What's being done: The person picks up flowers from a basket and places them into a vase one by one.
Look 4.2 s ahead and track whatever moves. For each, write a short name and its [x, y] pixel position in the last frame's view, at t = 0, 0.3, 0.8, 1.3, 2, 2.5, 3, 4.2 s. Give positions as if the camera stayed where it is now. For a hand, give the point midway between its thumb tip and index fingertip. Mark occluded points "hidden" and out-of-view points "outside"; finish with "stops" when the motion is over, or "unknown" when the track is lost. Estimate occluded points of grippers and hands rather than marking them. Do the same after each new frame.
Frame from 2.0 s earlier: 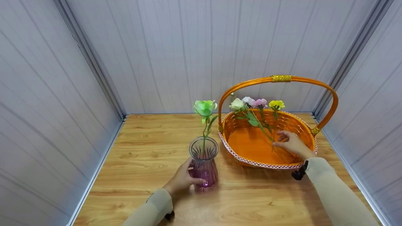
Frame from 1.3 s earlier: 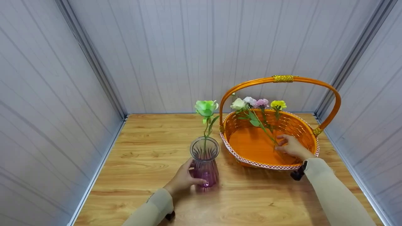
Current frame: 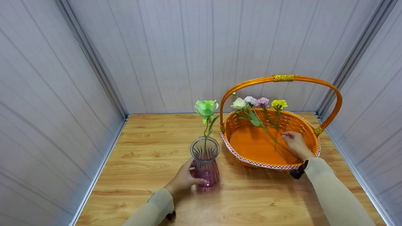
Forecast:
pink carnation: [263, 102] [261, 101] [254, 102] [249, 103] [252, 98] [254, 90] [268, 88] [300, 101]
right hand: [280, 133] [280, 133] [283, 130] [282, 129] [270, 135] [266, 136] [264, 135] [258, 138]

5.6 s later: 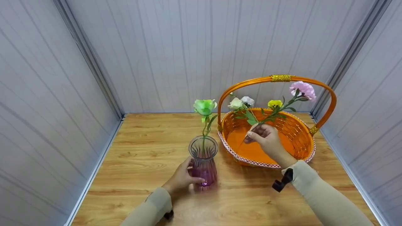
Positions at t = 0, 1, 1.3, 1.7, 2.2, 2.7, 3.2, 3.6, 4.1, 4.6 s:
pink carnation: [303, 90] [288, 80] [273, 78] [250, 78] [201, 76] [185, 84] [190, 90] [185, 131] stops
right hand: [245, 132] [228, 124] [221, 128] [213, 135] [206, 140] [203, 140] [203, 143] [203, 143] [213, 142] [225, 140]

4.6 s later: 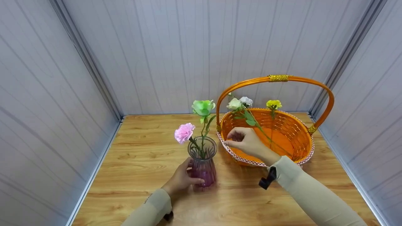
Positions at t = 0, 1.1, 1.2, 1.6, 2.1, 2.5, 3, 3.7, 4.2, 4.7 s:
right hand: [224, 140] [241, 138] [242, 138] [249, 137] [258, 134] [265, 134] [270, 135] [272, 138] stops

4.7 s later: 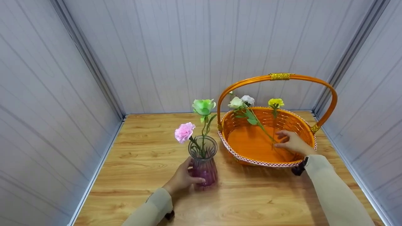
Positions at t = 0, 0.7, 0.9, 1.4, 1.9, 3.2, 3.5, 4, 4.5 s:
cream white rose: [236, 103] [236, 103] [236, 103] [235, 103] [236, 103] [239, 94] [239, 93] [236, 86] [237, 81]
right hand: [272, 138] [272, 141] [272, 142] [273, 138] [277, 135] [279, 130] [279, 129] [277, 128] [274, 126]

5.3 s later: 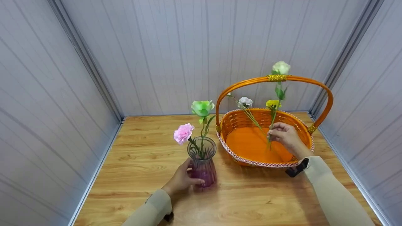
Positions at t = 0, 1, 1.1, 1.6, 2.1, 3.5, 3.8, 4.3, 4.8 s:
cream white rose: [281, 68] [327, 112] [328, 110] [332, 101] [321, 85] [296, 82] [290, 80] [290, 94] [269, 90]
right hand: [267, 128] [253, 136] [253, 136] [247, 138] [242, 138] [223, 134] [221, 135] [217, 136] [214, 138]

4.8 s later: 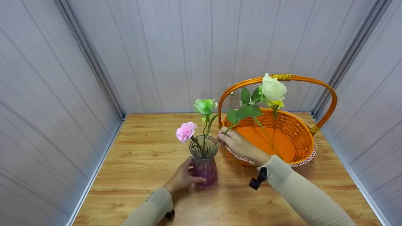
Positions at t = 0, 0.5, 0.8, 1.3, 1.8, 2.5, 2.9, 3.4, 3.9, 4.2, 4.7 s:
cream white rose: [273, 89] [269, 94] [254, 83] [231, 79] stops
right hand: [217, 136] [212, 136] [216, 134] [212, 128] [215, 130] [235, 129] [245, 130] [255, 133] [266, 131] [269, 131] [269, 133]

